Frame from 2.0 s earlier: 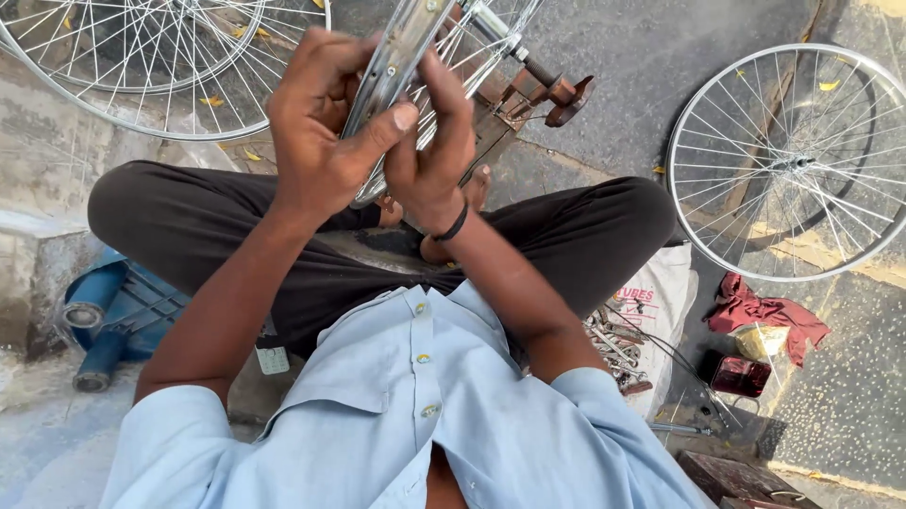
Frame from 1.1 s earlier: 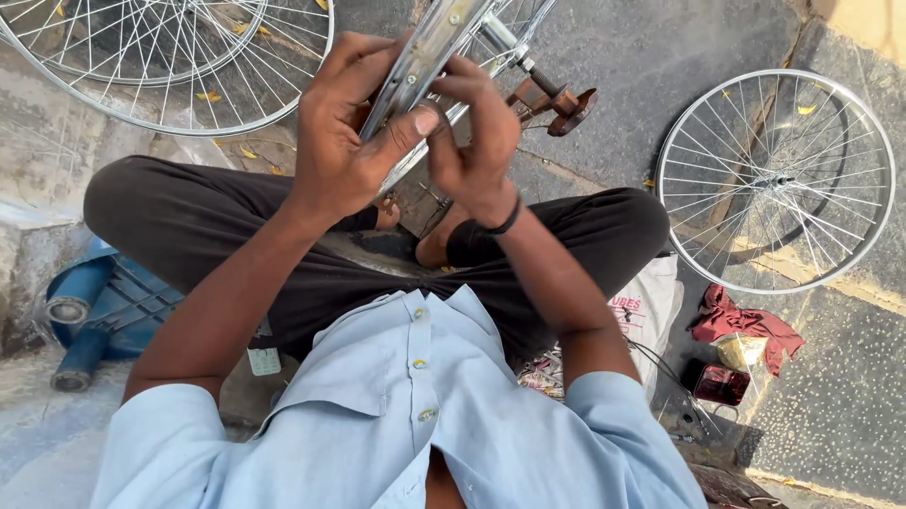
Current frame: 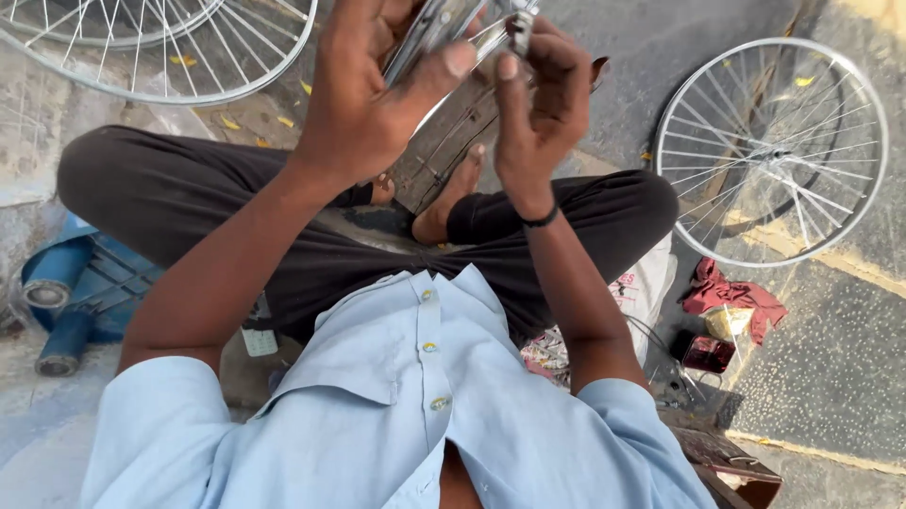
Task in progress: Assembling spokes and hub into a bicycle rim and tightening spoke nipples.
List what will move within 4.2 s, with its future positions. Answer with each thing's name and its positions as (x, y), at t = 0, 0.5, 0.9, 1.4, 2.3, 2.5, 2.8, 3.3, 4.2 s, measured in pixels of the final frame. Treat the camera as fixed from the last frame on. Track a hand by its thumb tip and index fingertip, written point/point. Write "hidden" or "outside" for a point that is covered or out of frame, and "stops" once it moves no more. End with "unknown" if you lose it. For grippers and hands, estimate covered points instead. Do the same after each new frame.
silver spoked bicycle wheel: (442, 28) (426, 102) (408, 113) (409, 115) (402, 118) (402, 119) (399, 122) (366, 122) (403, 91)
small round metal spoke key: (520, 28) (466, 150) (424, 162) (381, 175) (388, 175) (380, 183) (396, 177) (381, 175) (413, 136)
left hand: (427, 77)/(426, 34) (395, 88)/(387, 89) (387, 104)/(387, 106) (385, 107)/(384, 106) (390, 104)/(385, 109) (395, 102)/(384, 110) (399, 105)/(385, 110) (408, 114)/(395, 102) (389, 173)/(385, 141)
right hand: (509, 62)/(520, 46) (462, 147)/(467, 157) (422, 170)/(429, 164) (362, 178)/(387, 169) (377, 174)/(390, 166) (369, 179)/(384, 171) (366, 167)/(405, 169) (375, 184)/(385, 167) (422, 136)/(418, 96)

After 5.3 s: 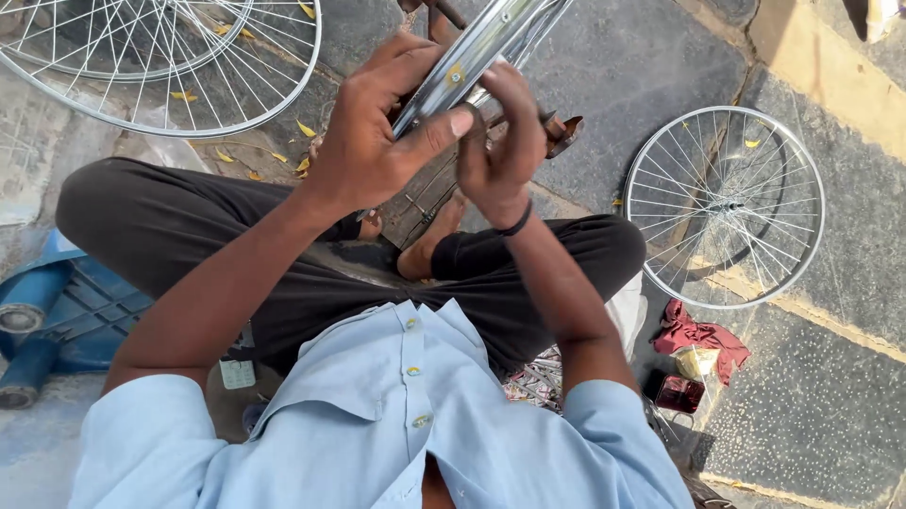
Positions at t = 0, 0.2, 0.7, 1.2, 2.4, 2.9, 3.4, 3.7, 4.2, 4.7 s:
silver spoked bicycle wheel: (474, 54) (477, 58) (472, 58) (452, 68) (450, 75) (456, 77) (470, 72) (477, 63) (476, 69) (473, 70)
left hand: (461, 130)/(464, 71) (462, 124)/(433, 84) (458, 129)/(438, 79) (449, 129)/(435, 82) (458, 133)/(428, 66) (453, 129)/(436, 76) (462, 132)/(430, 78) (457, 133)/(439, 72) (454, 137)/(451, 78) (458, 133)/(439, 66)
right hand: (467, 105)/(493, 62) (466, 104)/(456, 23) (450, 100)/(493, 65) (451, 122)/(450, 33) (487, 106)/(508, 75) (443, 100)/(469, 72) (471, 101)/(455, 25) (431, 106)/(456, 69) (458, 117)/(472, 55) (448, 108)/(473, 92)

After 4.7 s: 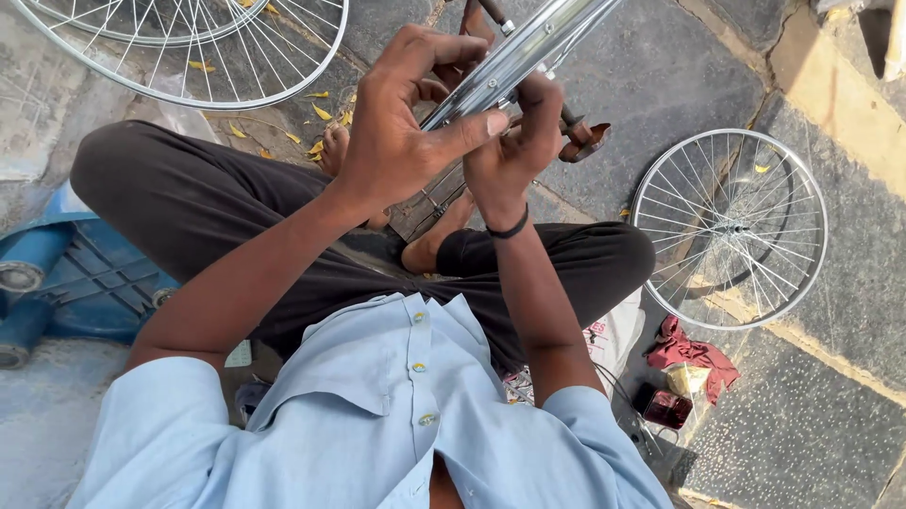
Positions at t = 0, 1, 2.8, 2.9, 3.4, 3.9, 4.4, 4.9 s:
silver spoked bicycle wheel: (517, 59) (441, 152) (463, 129) (444, 142) (419, 146) (442, 128) (508, 67) (522, 67)
small round metal spoke key: hidden hidden hidden hidden hidden (434, 180) (506, 113) (506, 124)
left hand: (495, 122)/(485, 51) (340, 132)/(357, 141) (488, 129)/(493, 112) (441, 172)/(428, 148) (405, 198)/(390, 192) (432, 192)/(411, 124) (500, 134)/(484, 73) (509, 138)/(501, 85)
right hand: (483, 96)/(511, 82) (446, 190)/(470, 214) (435, 181)/(450, 212) (432, 179)/(448, 213) (436, 179)/(459, 203) (432, 173)/(440, 145) (483, 86)/(515, 80) (491, 122)/(494, 41)

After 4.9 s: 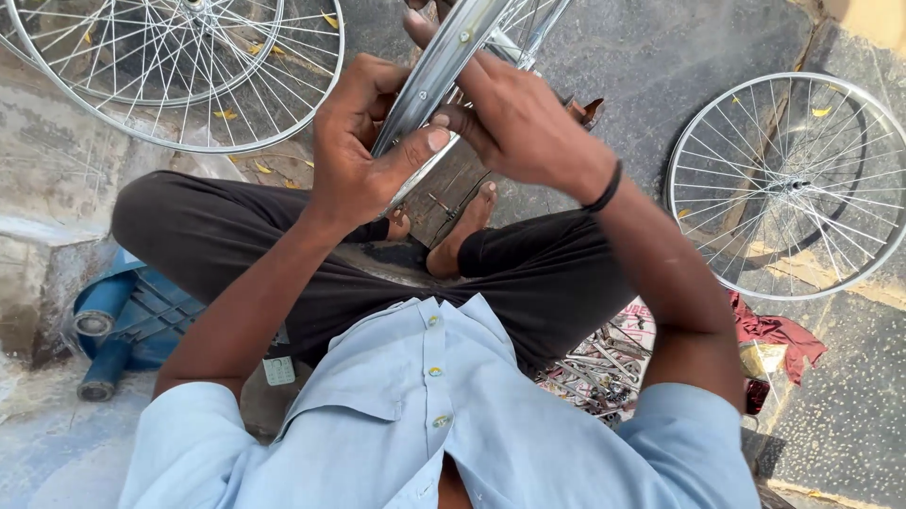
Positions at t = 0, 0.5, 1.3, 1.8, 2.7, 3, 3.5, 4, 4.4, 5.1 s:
silver spoked bicycle wheel: (453, 54) (438, 66) (430, 104) (422, 90) (435, 87) (441, 83) (448, 77) (426, 166) (424, 175) (420, 181)
small round metal spoke key: (451, 116) (448, 129) hidden hidden hidden hidden (500, 50) hidden hidden hidden
left hand: (441, 131)/(426, 78) (441, 137)/(419, 90) (420, 146)/(397, 104) (438, 145)/(426, 90) (440, 128)/(416, 99) (444, 124)/(421, 81) (474, 95)/(447, 43) (303, 169)/(326, 178) (370, 202)/(377, 204) (414, 225)/(403, 219)
right hand: (445, 116)/(427, 33) (434, 124)/(444, 85) (424, 132)/(413, 75) (429, 120)/(447, 81) (447, 119)/(445, 90) (436, 107)/(455, 86) (492, 80)/(503, 55) (472, 197)/(496, 210) (446, 194)/(469, 223) (446, 193)/(469, 217)

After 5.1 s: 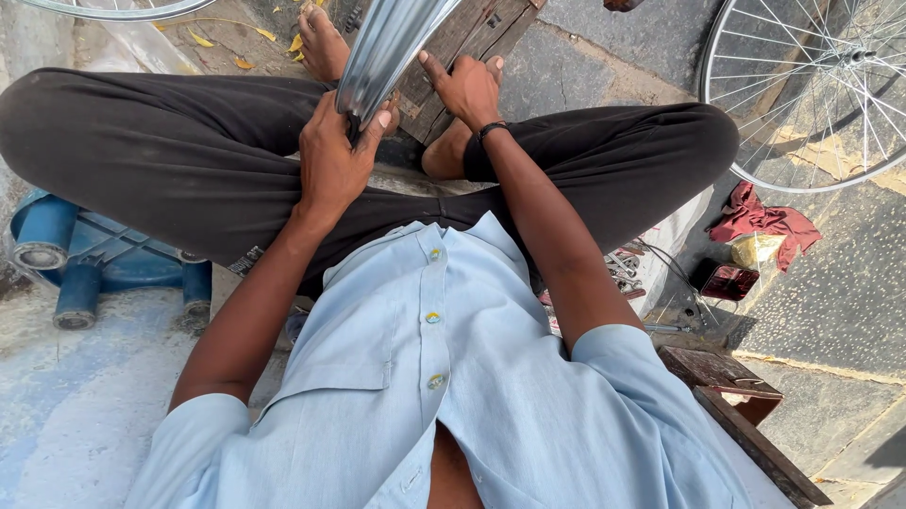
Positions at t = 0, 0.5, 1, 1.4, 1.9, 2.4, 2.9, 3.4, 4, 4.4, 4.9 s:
silver spoked bicycle wheel: (389, 45) (401, 41) (377, 48) (368, 51) (379, 33) outside outside outside (408, 8) (400, 12) (405, 16)
small round metal spoke key: hidden hidden hidden hidden (426, 69) (460, 59) (505, 47) (564, 30) (420, 50) (424, 48) (396, 76)
left hand: (387, 113)/(370, 103) (369, 98)/(304, 18) unknown
right hand: (422, 54)/(453, 87) (419, 53)/(451, 90) (422, 53)/(451, 81) (415, 53)/(447, 90) (427, 88)/(438, 67) outside outside (543, 46)/(550, 28) (411, 57)/(417, 41) (407, 54)/(414, 41) (391, 88)/(404, 73)

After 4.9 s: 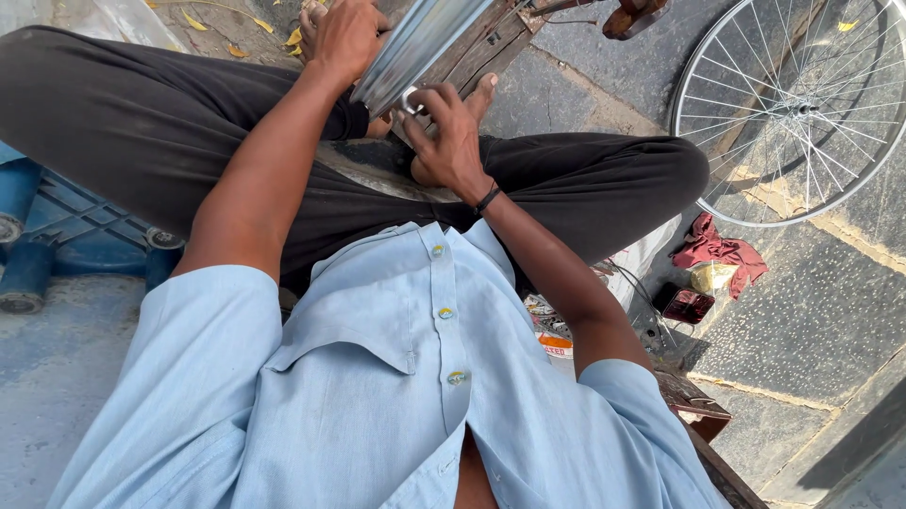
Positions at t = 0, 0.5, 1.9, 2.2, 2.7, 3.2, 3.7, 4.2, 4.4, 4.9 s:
silver spoked bicycle wheel: (418, 45) (412, 47) (408, 46) (462, 36) outside outside outside outside (638, 12) (478, 50)
small round metal spoke key: (412, 100) (386, 131) (422, 83) hidden hidden hidden hidden hidden outside hidden
left hand: (395, 34)/(387, 28) (395, 32)/(386, 31) (363, 118)/(372, 93) (473, 128)/(441, 36) (608, 78)/outside (612, 36)/outside (608, 39)/outside (644, 49)/outside (613, 89)/outside (330, 40)/(357, 47)
right hand: (406, 111)/(419, 98) (363, 124)/(395, 125) (431, 99)/(442, 55) (470, 79)/outside (605, 13)/outside outside outside outside (716, 16)/outside (449, 88)/(479, 114)

